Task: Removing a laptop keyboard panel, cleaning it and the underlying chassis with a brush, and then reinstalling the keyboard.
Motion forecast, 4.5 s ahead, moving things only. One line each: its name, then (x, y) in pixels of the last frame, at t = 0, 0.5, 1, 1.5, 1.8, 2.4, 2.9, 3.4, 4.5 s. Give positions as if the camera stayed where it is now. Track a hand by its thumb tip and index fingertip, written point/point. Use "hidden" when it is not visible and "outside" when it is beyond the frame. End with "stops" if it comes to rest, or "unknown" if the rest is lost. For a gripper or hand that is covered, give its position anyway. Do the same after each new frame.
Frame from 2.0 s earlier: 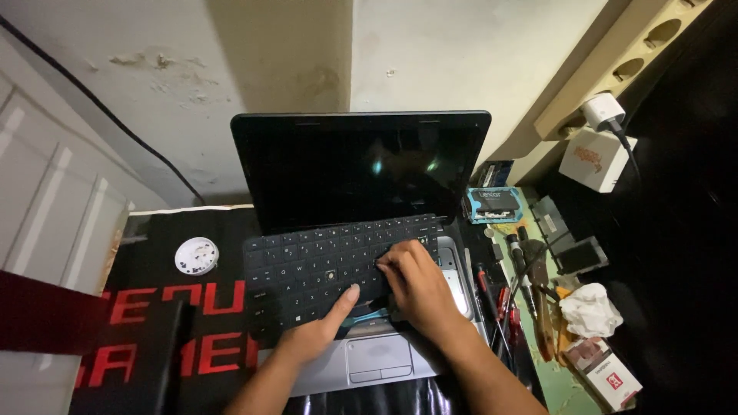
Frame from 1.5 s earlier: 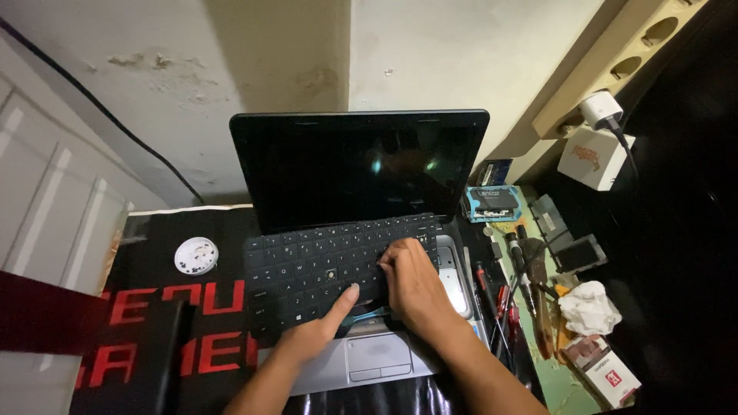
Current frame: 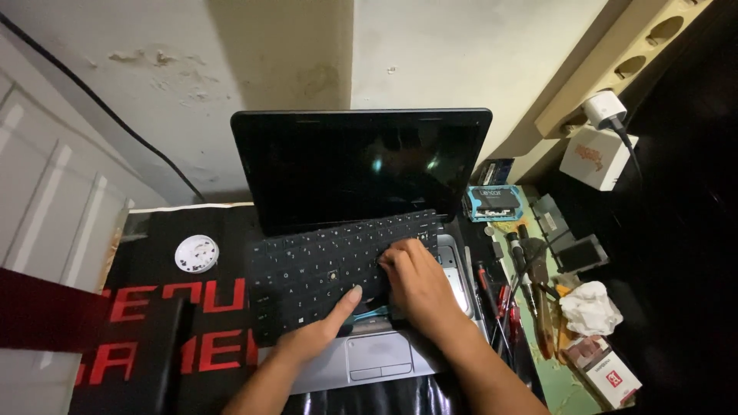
black laptop keyboard panel: (346, 271) (329, 255) (311, 249) (326, 258) (331, 259) (334, 261) (335, 260) (328, 257) (363, 275)
blue toothbrush: (381, 311) (381, 311) (392, 309) (396, 269) (403, 261) (408, 255) (405, 261) (393, 323) (379, 320)
left hand: (356, 293)/(336, 278) (337, 280)/(323, 261) (317, 273)/(303, 247) (332, 278)/(329, 259) (333, 281)/(334, 267) (337, 282)/(340, 268) (336, 280)/(332, 260) (328, 278)/(328, 261) (361, 305)/(364, 284)
right hand: (385, 263)/(389, 258) (393, 278)/(394, 276) (389, 315)/(383, 308) (399, 272)/(392, 255) (402, 271)/(395, 255) (405, 266)/(398, 249) (402, 270)/(395, 256) (393, 333)/(380, 322) (375, 317)/(378, 236)

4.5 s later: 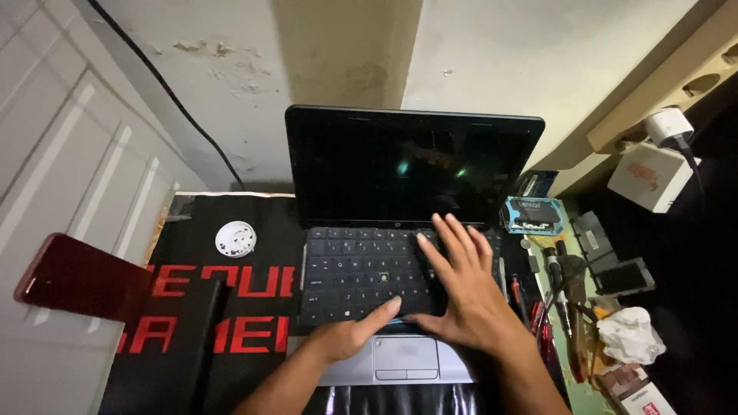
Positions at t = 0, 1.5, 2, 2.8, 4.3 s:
black laptop keyboard panel: (399, 274) (427, 271) stops
left hand: (395, 303)/(398, 283) (397, 289)/(397, 276) (403, 287)/(407, 267) (404, 287)/(418, 290) (408, 291)/(419, 285)
right hand: (407, 317)/(421, 237) (421, 265)/(419, 258) (418, 273)/(422, 268) (433, 271)/(432, 266) (427, 273)/(430, 269)

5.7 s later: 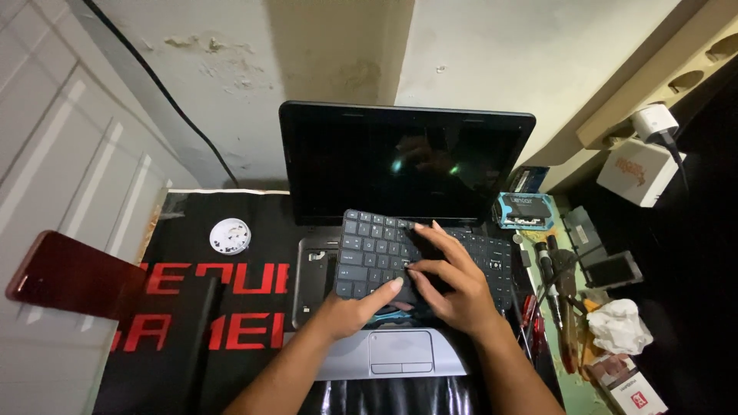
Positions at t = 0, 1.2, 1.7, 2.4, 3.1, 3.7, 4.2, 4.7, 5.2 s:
black laptop keyboard panel: (423, 265) (393, 229) (404, 242) stops
blue toothbrush: (405, 314) (405, 323) (429, 242) (428, 250) (430, 252) (434, 253) (428, 255) (433, 248) (426, 258)
left hand: (399, 282)/(411, 267) (364, 253)/(383, 263) (389, 259)/(395, 273) (394, 280)/(391, 267) (387, 277)/(387, 272) (391, 279)/(390, 257) (392, 276)/(390, 264) (390, 274)/(386, 257) (389, 273)/(389, 266)
right hand: (412, 273)/(411, 266) (413, 326)/(401, 318) (443, 248)/(433, 241) (441, 254)/(430, 249) (439, 255)/(430, 250) (440, 258)/(431, 254) (438, 258)/(430, 253) (444, 255)/(434, 250) (436, 260)/(429, 256)

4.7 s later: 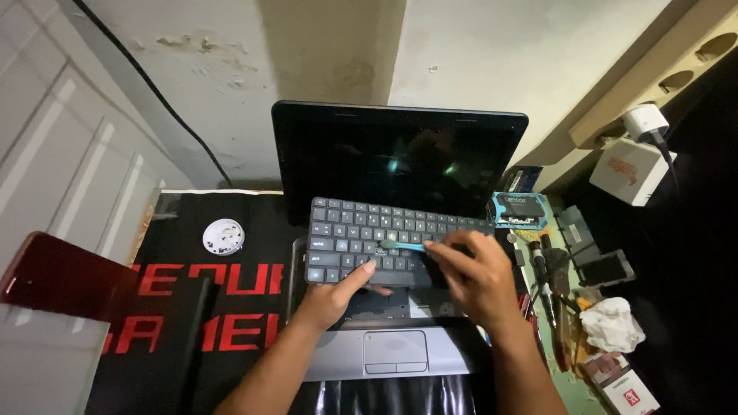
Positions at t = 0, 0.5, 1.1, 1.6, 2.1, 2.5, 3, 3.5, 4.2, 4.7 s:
left hand: (384, 274)/(381, 257) (384, 273)/(383, 266) (388, 272)/(385, 265) (385, 278)/(386, 262) (387, 280)/(385, 267) (386, 271)/(385, 265) (384, 277)/(383, 266) (382, 286)/(382, 277) (379, 272)/(377, 256) (384, 278)/(384, 261)

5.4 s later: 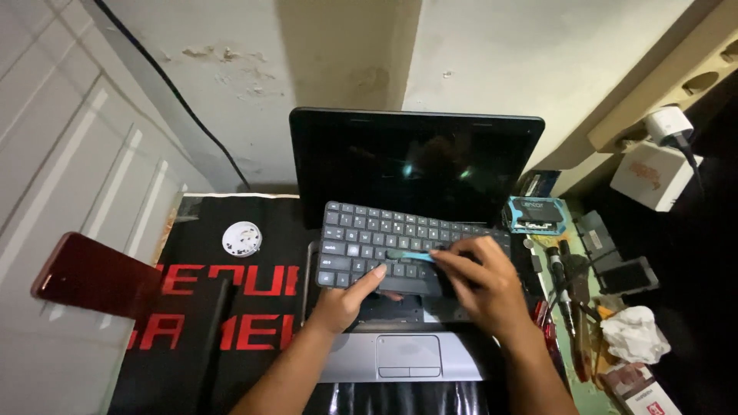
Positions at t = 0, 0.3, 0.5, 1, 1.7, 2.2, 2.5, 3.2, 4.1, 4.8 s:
black laptop keyboard panel: (413, 252) (414, 252) (414, 252) (412, 252) (414, 254) (417, 254) (416, 255) (416, 254) (416, 255) (399, 233)
blue toothbrush: (434, 257) (438, 255) (443, 257) (432, 260) (433, 263) (444, 256) (441, 257) (443, 256) (444, 259) (400, 338)
left hand: (390, 273)/(389, 258) (393, 279)/(393, 262) (389, 274)/(390, 257) (390, 273)/(390, 256) (388, 272)/(390, 258) (396, 282)/(394, 266) (391, 278)/(391, 259) (386, 281)/(387, 264) (397, 280)/(397, 261) (362, 257)/(363, 240)
right hand: (450, 263)/(441, 256) (449, 261)/(441, 255) (452, 262)/(445, 257) (443, 265)/(436, 257) (439, 266)/(435, 259) (451, 260)/(447, 253) (448, 263)/(443, 255) (451, 263)/(446, 257) (449, 265)/(444, 260) (408, 341)/(393, 330)

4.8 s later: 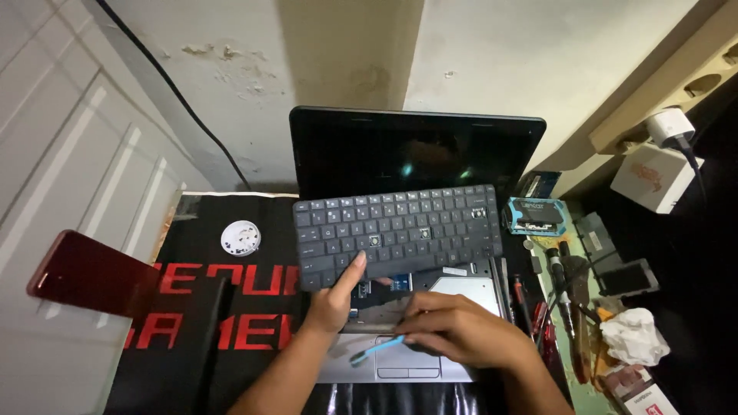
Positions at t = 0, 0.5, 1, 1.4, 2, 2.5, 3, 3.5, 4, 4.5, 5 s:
black laptop keyboard panel: (398, 234) (395, 233) (399, 232) (430, 218) (388, 214) (386, 225) (382, 245) (397, 248) (400, 265) stops
blue toothbrush: (399, 340) (397, 313) (405, 313) stops
left hand: (361, 258)/(362, 242) (356, 255)/(353, 233) (350, 248)/(383, 251) (300, 233)/(353, 215) (267, 216)/(280, 210) (272, 220)/(283, 222) (275, 219)/(291, 220) (320, 225)/(325, 224) (323, 240)/(312, 244) (323, 244)/(309, 247) (322, 244)/(310, 235)
right hand: (407, 343)/(392, 332) (403, 326)/(399, 313) (517, 229)/(525, 207) (535, 224)/(529, 209) (456, 267)/(465, 275) (454, 282)/(461, 269) (507, 225)/(504, 224) (495, 230)/(486, 233) (482, 234)/(479, 237) (407, 329)/(407, 320) (406, 328)/(414, 323)

